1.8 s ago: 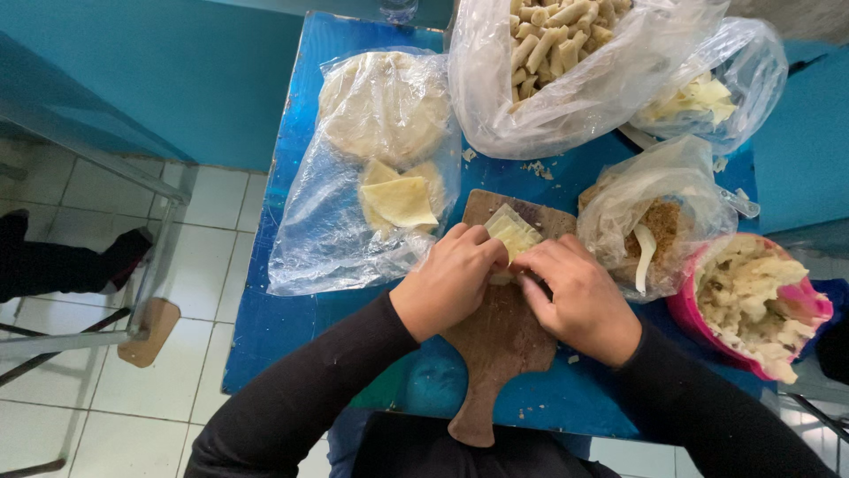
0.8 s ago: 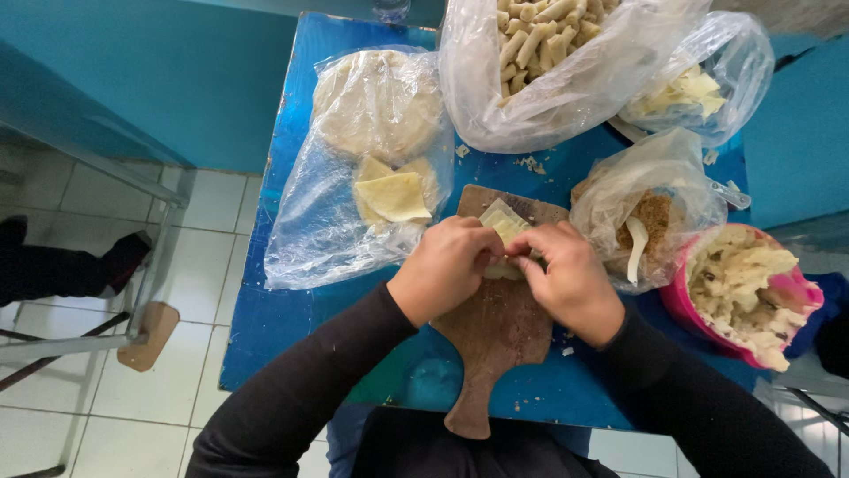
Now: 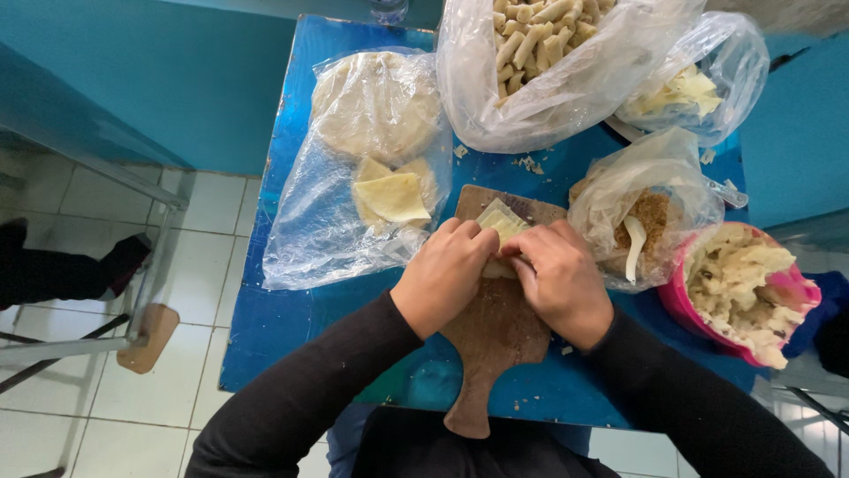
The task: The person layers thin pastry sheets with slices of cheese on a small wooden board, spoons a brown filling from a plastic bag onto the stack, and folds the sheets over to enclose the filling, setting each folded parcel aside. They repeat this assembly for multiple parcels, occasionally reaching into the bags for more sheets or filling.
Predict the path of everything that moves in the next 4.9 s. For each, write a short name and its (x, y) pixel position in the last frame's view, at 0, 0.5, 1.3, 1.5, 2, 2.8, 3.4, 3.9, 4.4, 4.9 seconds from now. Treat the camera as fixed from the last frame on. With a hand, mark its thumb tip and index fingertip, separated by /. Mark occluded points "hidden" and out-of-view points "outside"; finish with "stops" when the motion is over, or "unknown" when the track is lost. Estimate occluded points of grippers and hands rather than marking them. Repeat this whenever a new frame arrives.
white plastic spoon: (635, 244) (635, 244) (635, 244) (635, 244) (669, 210) (686, 212) (675, 229) (564, 279) (526, 297) (639, 279)
thin pastry sheet: hidden (496, 261) (513, 237) (517, 241) (539, 281) (501, 284) (501, 284) (501, 284) (508, 287) (512, 292)
left hand: (476, 265)/(487, 253) (478, 248)/(466, 234) (488, 232)/(491, 203) (494, 228)/(504, 208) (526, 262)/(536, 238) (473, 292)/(467, 281) (470, 292)/(463, 286) (472, 290)/(469, 274) (482, 288)/(484, 266) (490, 297)/(493, 276)
right hand: (514, 263)/(507, 251) (526, 256)/(504, 229) (642, 135)/(643, 122) (659, 268)/(618, 238) (678, 200)/(675, 194) (718, 219)/(707, 215) (738, 217)/(716, 217) (612, 264)/(591, 262) (564, 316)/(557, 306) (717, 288)/(700, 292)

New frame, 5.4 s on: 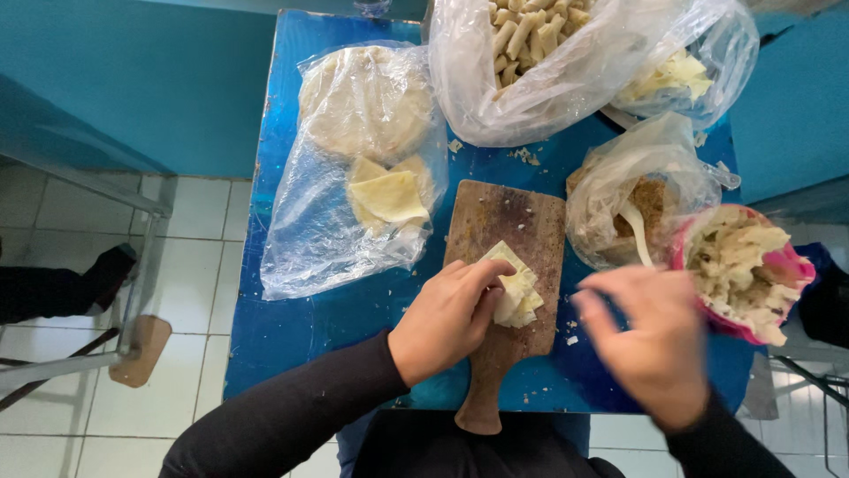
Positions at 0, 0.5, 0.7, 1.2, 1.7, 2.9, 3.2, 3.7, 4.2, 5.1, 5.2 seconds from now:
thin pastry sheet: (513, 285) (509, 285) (507, 281) (502, 281) (498, 275) (497, 283) (497, 282) (498, 279) (494, 270) (507, 267) (508, 267)
left hand: (498, 296)/(510, 273) (494, 305)/(507, 282) (489, 313)/(505, 299) (487, 330)/(494, 305) (486, 294)/(482, 291) (473, 309)/(486, 300) (475, 306)/(480, 298) (471, 304)/(478, 293) (469, 289)/(494, 249) (497, 279)/(512, 245) (500, 280)/(515, 237)
right hand: (580, 299)/(589, 282) (529, 327)/(534, 309) (531, 321)/(526, 302) (515, 314)/(514, 305) (503, 300)/(514, 297) (515, 308)/(509, 298) (513, 308)/(508, 294) (513, 301)/(507, 287) (518, 291)/(501, 264) (618, 277)/(632, 230) (623, 270)/(629, 230)

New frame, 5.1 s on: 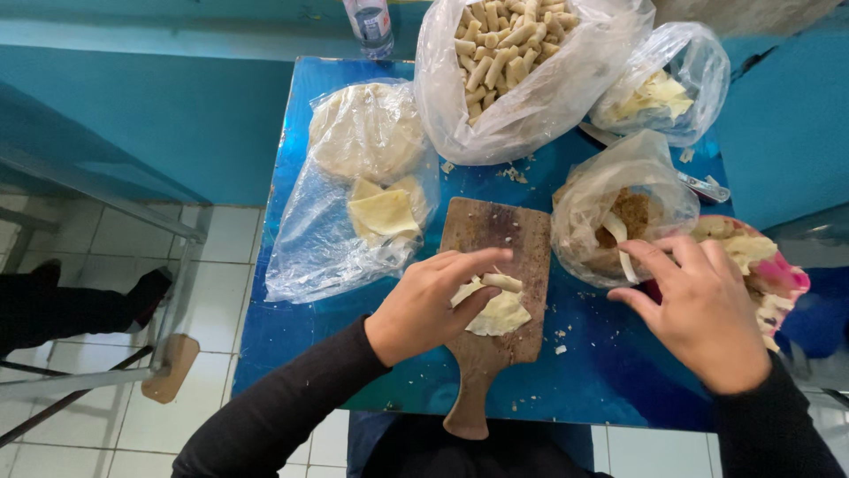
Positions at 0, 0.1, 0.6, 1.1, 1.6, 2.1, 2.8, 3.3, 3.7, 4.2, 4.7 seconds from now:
white plastic spoon: (620, 240) (621, 236) (623, 225) (641, 212) (662, 217) (568, 276) (561, 297) (612, 244) stops
thin pastry sheet: (500, 281) (501, 282) (502, 278) (507, 250) hidden hidden hidden hidden hidden hidden hidden
thin pastry sheet: (497, 313) (497, 313) (497, 313) (497, 313) (497, 313) (492, 300) (494, 299) (500, 299) (501, 300) (495, 292) (494, 289)
left hand: (492, 294)/(504, 261) (494, 294)/(507, 253) (500, 289)/(494, 272) (509, 263)/(496, 248) (542, 60)/(561, 17) (472, 276)/(462, 271) (470, 306)/(458, 299) (493, 309)/(502, 291) (493, 314)/(504, 290) (487, 328)/(497, 312) (490, 339)/(486, 313)
right hand: (617, 294)/(627, 247) (621, 286)/(625, 248) (618, 256)/(614, 233) (674, 201)/(666, 200) (720, 203)/(702, 203) (627, 260)/(606, 259) (605, 341)/(592, 331) (555, 313)/(561, 293) (531, 318)/(538, 306) (512, 319)/(515, 304) (514, 310)/(515, 305)

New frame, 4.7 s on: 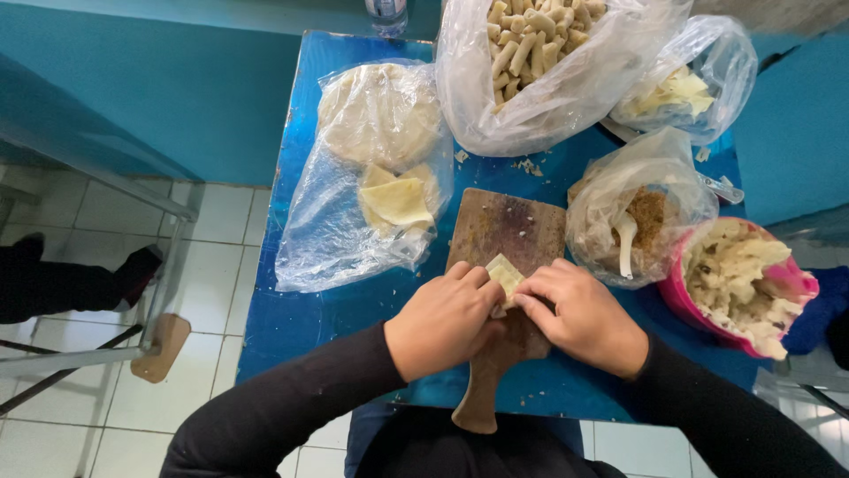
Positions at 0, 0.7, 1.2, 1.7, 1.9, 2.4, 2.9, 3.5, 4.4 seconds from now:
left hand: (493, 331)/(491, 305) (481, 312)/(490, 300) (482, 308)/(490, 298) (491, 309)/(493, 298) (484, 303)/(492, 297) (499, 306)/(491, 297) (495, 303)/(491, 294) (480, 298)/(489, 291) (471, 290)/(482, 281)
right hand: (518, 302)/(519, 298) (523, 312)/(510, 296) (512, 312)/(508, 295) (516, 304)/(511, 293) (514, 319)/(511, 297) (517, 309)/(512, 296) (517, 295)/(516, 291) (522, 294)/(513, 287) (517, 286)/(511, 274)

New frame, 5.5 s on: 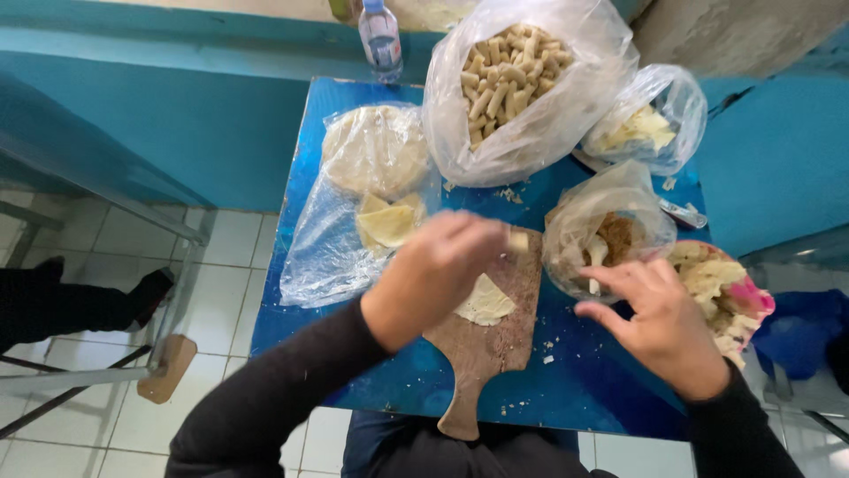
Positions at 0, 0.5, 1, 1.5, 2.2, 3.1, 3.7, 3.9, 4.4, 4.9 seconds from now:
white plastic spoon: (596, 260) (623, 234) (621, 242) (643, 269) (500, 308) (603, 264) stops
left hand: (487, 254)/(495, 244) (509, 249)/(522, 218) (467, 311)/(462, 293) (468, 314)/(465, 308) (472, 307)/(473, 291) (487, 322)/(489, 294) (481, 338)/(492, 322) (477, 338)/(490, 319) (482, 320)/(480, 316) (469, 334)/(477, 324)
right hand: (583, 311)/(586, 272) (636, 243)/(634, 233) (641, 236)/(632, 234) (701, 267)/(684, 262) (533, 352)/(520, 330) (526, 326)/(532, 313) (514, 332)/(512, 312) (514, 341)/(504, 319) (498, 319)/(503, 317) (506, 336)/(496, 317)

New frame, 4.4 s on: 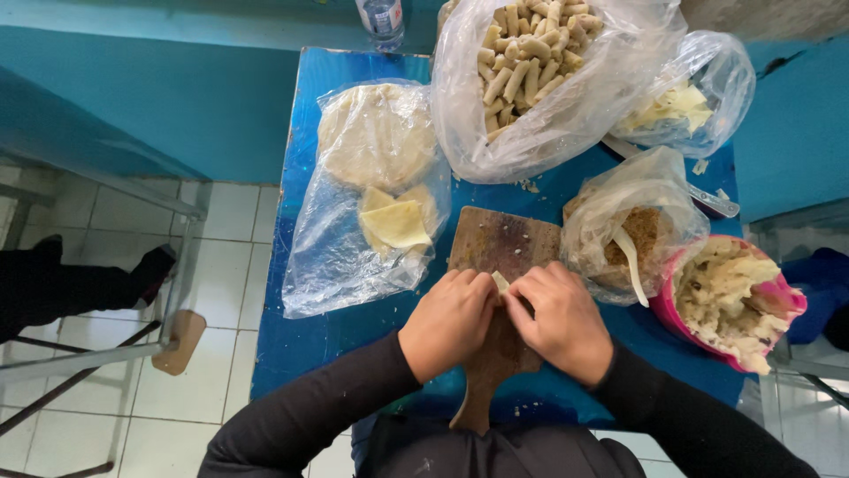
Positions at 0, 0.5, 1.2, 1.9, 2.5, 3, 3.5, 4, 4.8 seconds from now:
thin pastry sheet: (500, 287) (501, 292) (498, 288) (498, 284) (489, 260) (520, 219) hidden hidden hidden
left hand: (491, 303)/(489, 300) (477, 317)/(486, 308) (476, 315)/(488, 304) (475, 306)/(482, 296) (468, 279)/(488, 246) (485, 236)/(495, 199) (470, 217)/(479, 190) (345, 254)/(345, 217) (404, 227)/(402, 210)
right hand: (508, 302)/(513, 300) (516, 320)/(506, 301) (512, 312)/(508, 302) (509, 296)/(505, 285) (514, 277)/(495, 251) (523, 259)/(527, 229) (502, 270)/(505, 239) (493, 277)/(495, 247) (488, 276)/(488, 253)

